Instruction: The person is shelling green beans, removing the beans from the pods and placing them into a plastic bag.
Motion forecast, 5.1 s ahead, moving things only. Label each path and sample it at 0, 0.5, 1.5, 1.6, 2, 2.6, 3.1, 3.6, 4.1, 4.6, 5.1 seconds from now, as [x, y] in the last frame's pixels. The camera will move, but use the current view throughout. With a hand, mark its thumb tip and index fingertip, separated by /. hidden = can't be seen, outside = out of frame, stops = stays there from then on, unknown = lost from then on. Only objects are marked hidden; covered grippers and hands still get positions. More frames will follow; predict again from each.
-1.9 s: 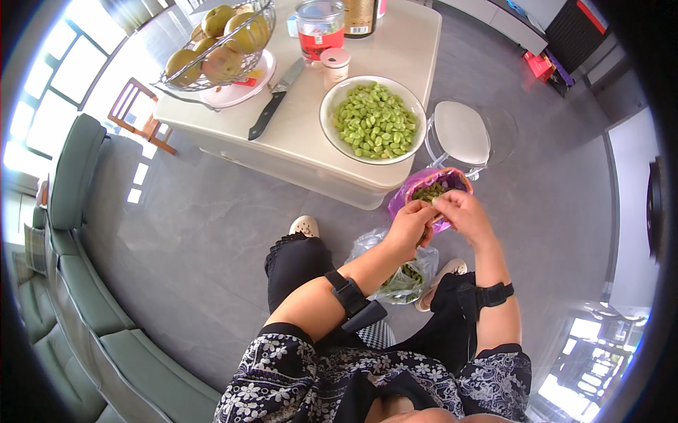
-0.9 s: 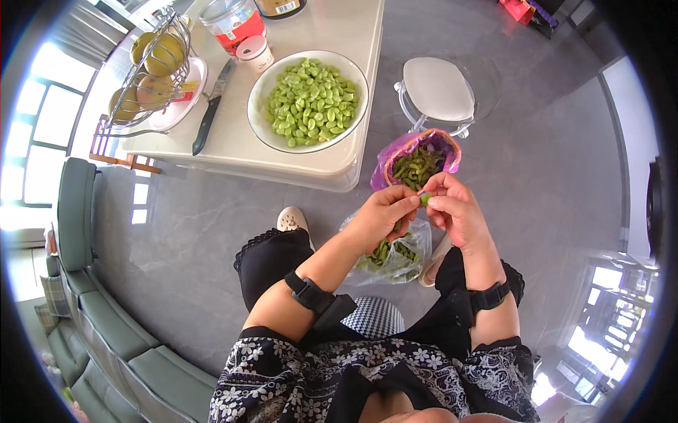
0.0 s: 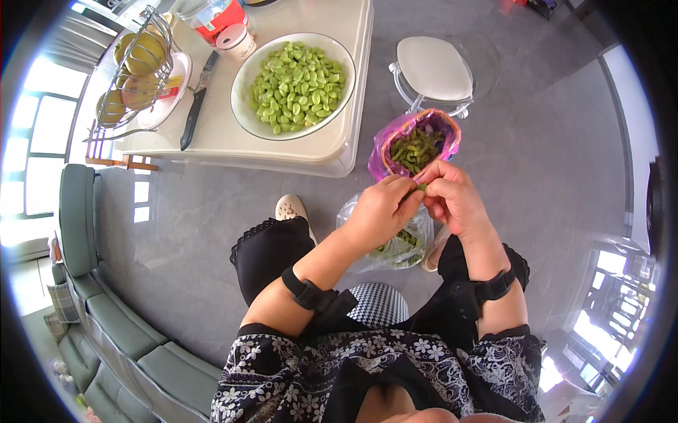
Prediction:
green bean pod: hidden hidden [397, 198] [399, 200] [414, 187] [404, 199] [396, 208] [419, 183] [421, 185] [423, 180] [407, 193]
left hand: [416, 192]/[416, 187] [418, 187]/[416, 191] [388, 157]/[410, 170] [391, 158]/[412, 172] [409, 180]/[411, 195] [381, 155]/[406, 162] [388, 157]/[413, 169] [408, 178]/[412, 195] [407, 176]/[412, 193] [414, 180]/[414, 191] [405, 178]/[408, 193]
right hand: [429, 186]/[426, 180] [430, 189]/[432, 186] [410, 192]/[408, 187] [412, 194]/[410, 191] [421, 186]/[419, 182] [407, 198]/[407, 193] [407, 208]/[409, 206] [427, 185]/[427, 175] [430, 185]/[430, 173] [430, 183]/[428, 172] [413, 188]/[412, 184]

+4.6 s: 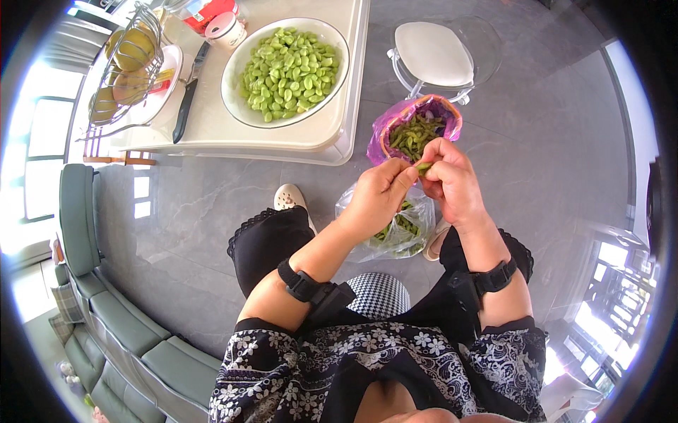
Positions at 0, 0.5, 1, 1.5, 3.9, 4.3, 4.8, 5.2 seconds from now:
green bean pod: [423, 167] [406, 181] [409, 168] hidden hidden hidden hidden hidden
left hand: [413, 167]/[413, 179] [404, 165]/[407, 181] [401, 157]/[399, 173] [382, 141]/[409, 153] [411, 168]/[409, 180] [413, 169]/[409, 179] [404, 157]/[409, 186] [412, 166]/[410, 181]
right hand: [430, 170]/[428, 159] [413, 175]/[411, 171] [423, 165]/[413, 164] [403, 180]/[405, 179] [427, 170]/[420, 157] [425, 171]/[420, 155] [425, 170]/[421, 158] [425, 172]/[422, 161]

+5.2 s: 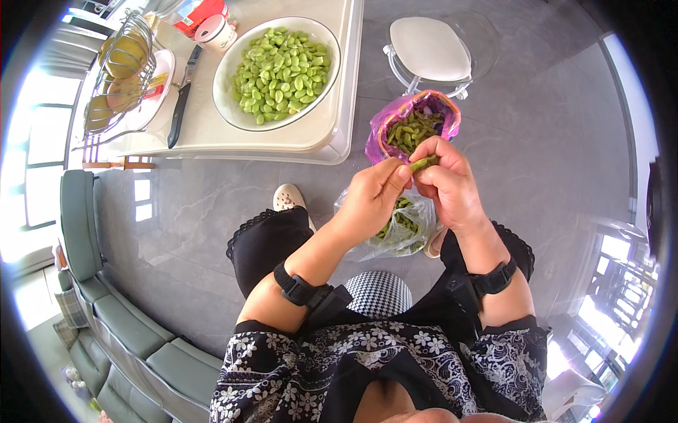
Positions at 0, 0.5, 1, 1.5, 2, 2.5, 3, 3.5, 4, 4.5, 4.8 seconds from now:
green bean pod: [423, 164] [418, 170] [417, 171] [408, 169] [432, 132] hidden hidden hidden hidden hidden hidden
green bean pod: hidden hidden hidden hidden hidden [394, 177] [413, 166] [414, 170] [410, 170] stops
left hand: [408, 165]/[406, 180] [398, 159]/[400, 187] [396, 160]/[392, 187] [392, 160]/[389, 182] [378, 141]/[402, 164] [387, 145]/[406, 160] [400, 157]/[411, 175] [401, 160]/[406, 181] [401, 160]/[404, 180] [400, 166]/[400, 169] [397, 164]/[398, 173]
right hand: [422, 170]/[419, 160] [422, 175]/[420, 166] [414, 174]/[410, 161] [427, 153]/[419, 152] [436, 132]/[432, 133] [406, 167]/[401, 164] [421, 163]/[415, 157] [418, 171]/[417, 163] stops

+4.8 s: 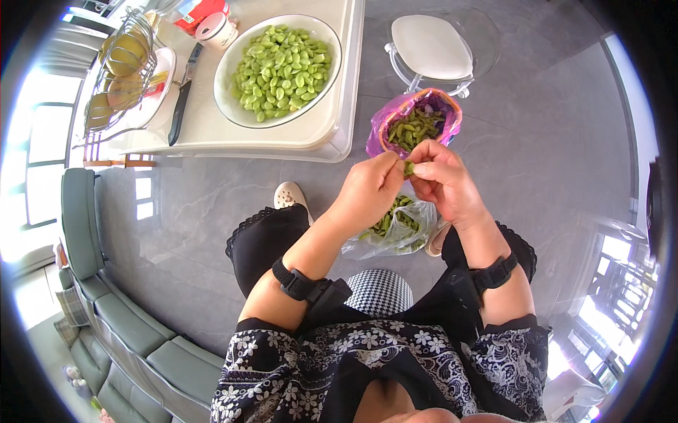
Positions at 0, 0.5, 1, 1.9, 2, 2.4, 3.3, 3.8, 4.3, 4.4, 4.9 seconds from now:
green bean pod: [408, 168] [408, 166] [413, 183] [407, 166] [405, 163] [406, 166] [405, 157] hidden hidden hidden hidden
left hand: [399, 161]/[399, 171] [398, 163]/[396, 173] [401, 183]/[404, 180] [395, 176]/[395, 174] [392, 172]/[393, 167] [393, 176]/[397, 170] [393, 162]/[392, 165] [384, 143]/[397, 148] [391, 148]/[408, 154] [395, 154]/[406, 157] [406, 168]/[401, 163]
right hand: [419, 166]/[418, 159] [418, 161]/[414, 160] [417, 168]/[421, 179] [412, 168]/[399, 167] [412, 164]/[399, 162] [413, 164]/[398, 160] [426, 146]/[419, 163] [403, 170]/[403, 171] [410, 163]/[407, 165] [411, 160]/[407, 161] [415, 160]/[412, 161]

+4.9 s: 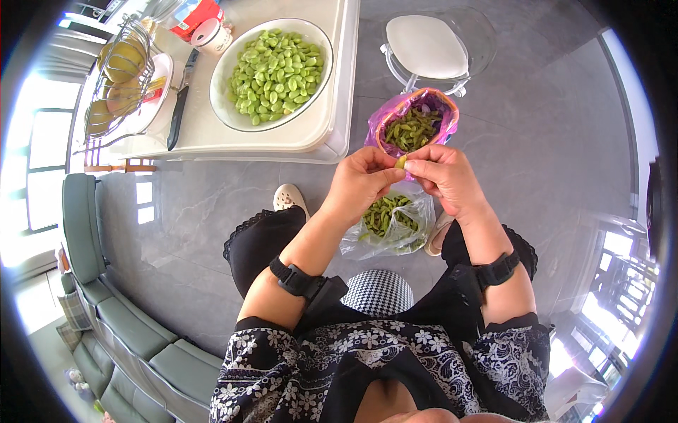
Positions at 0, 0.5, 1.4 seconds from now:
handful of shelled green beans: hidden [434, 167] [429, 183]
left hand: [401, 168]/[397, 163] [406, 180]/[401, 176] [400, 168]/[399, 173]
right hand: [410, 159]/[407, 160] [417, 170]/[416, 173] [415, 164]/[406, 162]

